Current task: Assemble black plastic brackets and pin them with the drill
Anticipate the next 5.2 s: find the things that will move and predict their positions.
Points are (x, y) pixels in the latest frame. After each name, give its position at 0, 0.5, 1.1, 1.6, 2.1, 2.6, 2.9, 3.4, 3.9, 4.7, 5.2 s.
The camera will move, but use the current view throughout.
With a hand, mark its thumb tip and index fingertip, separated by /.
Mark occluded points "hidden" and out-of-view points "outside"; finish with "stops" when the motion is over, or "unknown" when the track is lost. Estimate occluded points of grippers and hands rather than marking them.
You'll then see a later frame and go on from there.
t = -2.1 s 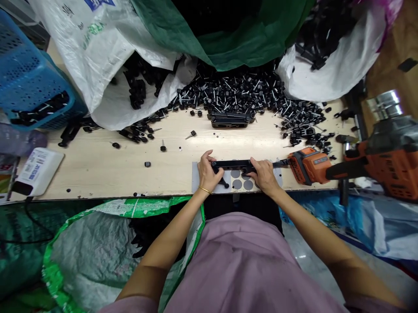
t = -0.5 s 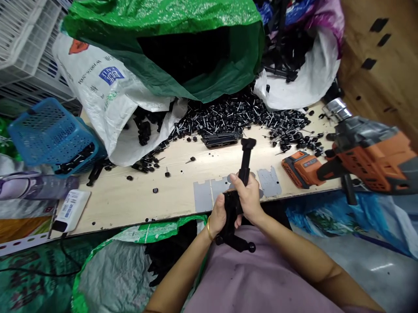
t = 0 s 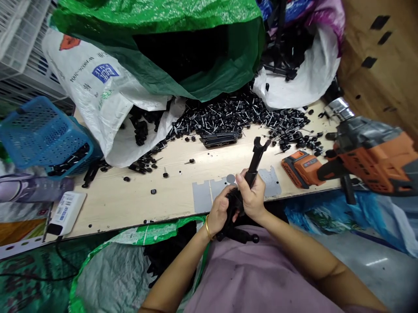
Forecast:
black folding bracket assembly: (236, 199) (241, 202) (240, 200) (249, 207) (246, 210) (244, 209) (240, 213) (232, 188) (234, 181) (216, 222) (220, 179)
left hand: (225, 199)/(240, 191) (232, 205)/(244, 197) (228, 196)/(236, 192) (251, 225)/(250, 202) (251, 225)/(244, 205) (247, 232)/(242, 200) (243, 237)/(245, 207) (217, 205)/(233, 182) (228, 187)/(227, 172) (215, 251)/(220, 204) (225, 185)/(221, 172)
right hand: (237, 174)/(240, 181) (227, 181)/(237, 189) (241, 171)/(243, 180) (242, 195)/(253, 203) (234, 200)/(249, 206) (238, 191)/(245, 200) (227, 197)/(241, 207) (240, 154)/(244, 165) (242, 167)/(247, 177) (236, 241)/(226, 214) unknown

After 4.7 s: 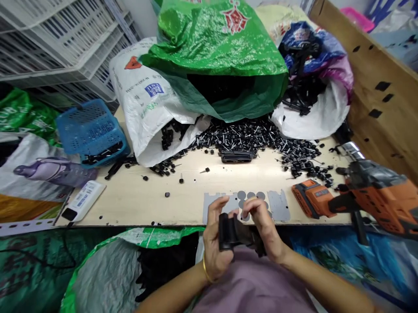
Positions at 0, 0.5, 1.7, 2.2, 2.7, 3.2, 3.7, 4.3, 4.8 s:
black folding bracket assembly: (236, 233) (240, 194) (234, 177) (232, 177) (239, 169) stops
long black plastic channel bar: hidden hidden hidden hidden (280, 181) (275, 198) (251, 195) (254, 195) (254, 194)
short black ball-end link: hidden hidden hidden hidden hidden (174, 153) (240, 196) (243, 193) (246, 191)
left hand: (239, 258)/(241, 217) (245, 200)/(241, 187) (253, 185)/(249, 166) (248, 182)/(249, 169) (226, 161)/(222, 152) (174, 159)/(171, 152) (242, 203)/(245, 193) (244, 196)/(244, 189) (248, 196)/(245, 190)

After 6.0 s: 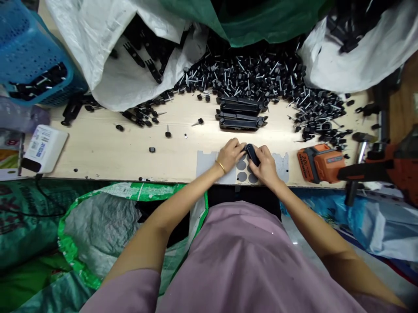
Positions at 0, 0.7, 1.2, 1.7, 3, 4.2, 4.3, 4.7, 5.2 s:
long black plastic channel bar: (253, 155) (252, 153) (246, 158) (246, 158) (241, 153) (245, 178) (245, 178) (252, 178) (253, 167)
short black ball-end link: (244, 149) (245, 149) (229, 151) (229, 150) hidden (249, 206) (252, 209) (250, 211) (240, 194)
black forked bracket arm: hidden hidden hidden hidden (310, 135) (326, 131) (329, 131) (321, 138) (310, 145)
left hand: (246, 149)/(248, 144) (246, 150)/(248, 141) (232, 150)/(236, 135) (230, 150)/(237, 135) (246, 156)/(244, 154) (249, 177)/(250, 166) (248, 179)/(251, 168) (247, 183)/(251, 173) (248, 170)/(255, 164)
right hand: (250, 160)/(249, 145) (250, 158)/(249, 141) (298, 98)/(300, 87) unknown

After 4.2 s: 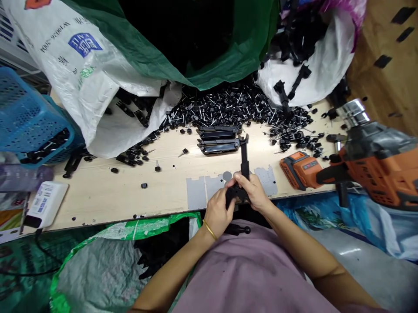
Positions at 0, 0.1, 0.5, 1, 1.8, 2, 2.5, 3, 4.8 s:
long black plastic channel bar: (229, 200) (230, 201) (237, 198) (238, 187) (226, 180) (227, 178) (218, 174) stops
short black ball-end link: (237, 230) (241, 232) (240, 234) (230, 217) (213, 203) (211, 198) (208, 187) stops
black forked bracket arm: (245, 167) (245, 168) (251, 171) (259, 171) (249, 168) (250, 167) (248, 174) stops
black-headed metal pin: (184, 151) (184, 151) (184, 151) (184, 151) (184, 151) (184, 151) (182, 152) (192, 169) (198, 174)
black-headed metal pin: hidden hidden hidden hidden hidden hidden hidden (249, 163) (283, 124)
left hand: (234, 198)/(233, 188) (234, 200)/(234, 189) (234, 204)/(236, 193) (235, 191)/(240, 183) (231, 186)/(232, 174) (230, 183)/(233, 171) (187, 155)/(188, 150) (196, 171)/(191, 164) (201, 178)/(202, 169)
right hand: (235, 175)/(230, 185) (236, 176)/(230, 186) (245, 175)/(243, 188) (251, 174)/(247, 181) (236, 185)/(231, 174) (238, 177)/(235, 167) (271, 129)/(267, 129) (252, 163)/(249, 160) (282, 127)/(275, 126)

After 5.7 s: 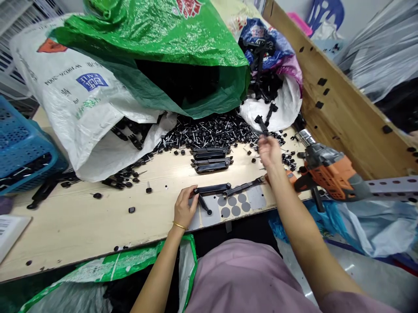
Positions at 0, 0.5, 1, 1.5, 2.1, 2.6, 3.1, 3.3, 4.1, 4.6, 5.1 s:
long black plastic channel bar: (213, 189) (214, 190) (209, 191) (208, 191) (221, 189) (221, 188) (219, 192) (232, 219) (229, 237) (227, 249) (228, 250)
short black ball-end link: (204, 204) (205, 206) (202, 202) (203, 202) hidden hidden hidden (249, 256) (243, 267) (242, 278) (243, 281)
black forked bracket arm: (246, 187) (249, 185) (245, 188) (246, 188) (251, 185) (248, 186) (249, 180) (251, 183) (255, 191) (248, 195) (241, 198)
left hand: (198, 195)/(198, 185) (203, 201)/(191, 189) (208, 204)/(194, 192) (206, 204)/(193, 191) (224, 194)/(217, 178) (224, 196)/(220, 179) (215, 200)/(217, 195) (239, 221)/(239, 216) (228, 218)/(233, 204) (229, 230)/(234, 211) (233, 245)/(236, 223)
right hand: (266, 136)/(265, 140) (223, 190)/(219, 181) (210, 197)/(194, 191) (210, 197)/(194, 191) (230, 196)/(228, 183) (231, 196)/(228, 182) (244, 187)/(244, 185) (242, 185)/(237, 195) (242, 198)/(237, 200) (236, 202)/(233, 208) (233, 211)/(233, 219)

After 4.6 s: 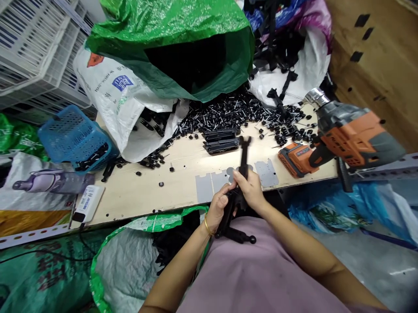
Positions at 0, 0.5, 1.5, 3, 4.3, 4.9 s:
long black plastic channel bar: (228, 213) (228, 213) (226, 209) (219, 176) (220, 205) (220, 227)
short black ball-end link: (240, 237) (240, 237) (236, 223) hidden hidden hidden
black forked bracket arm: (244, 165) (237, 168) (257, 173) (239, 164) (236, 207) (242, 219)
left hand: (227, 196)/(238, 184) (230, 208)/(239, 194) (234, 220)/(235, 203) (219, 185)/(219, 167) (223, 212)/(227, 198) (224, 234)/(223, 200)
right hand: (234, 173)/(233, 180) (231, 180)/(233, 188) (239, 189)/(235, 194) (251, 168)/(254, 151) (231, 216)/(241, 221) (245, 220)/(251, 208)

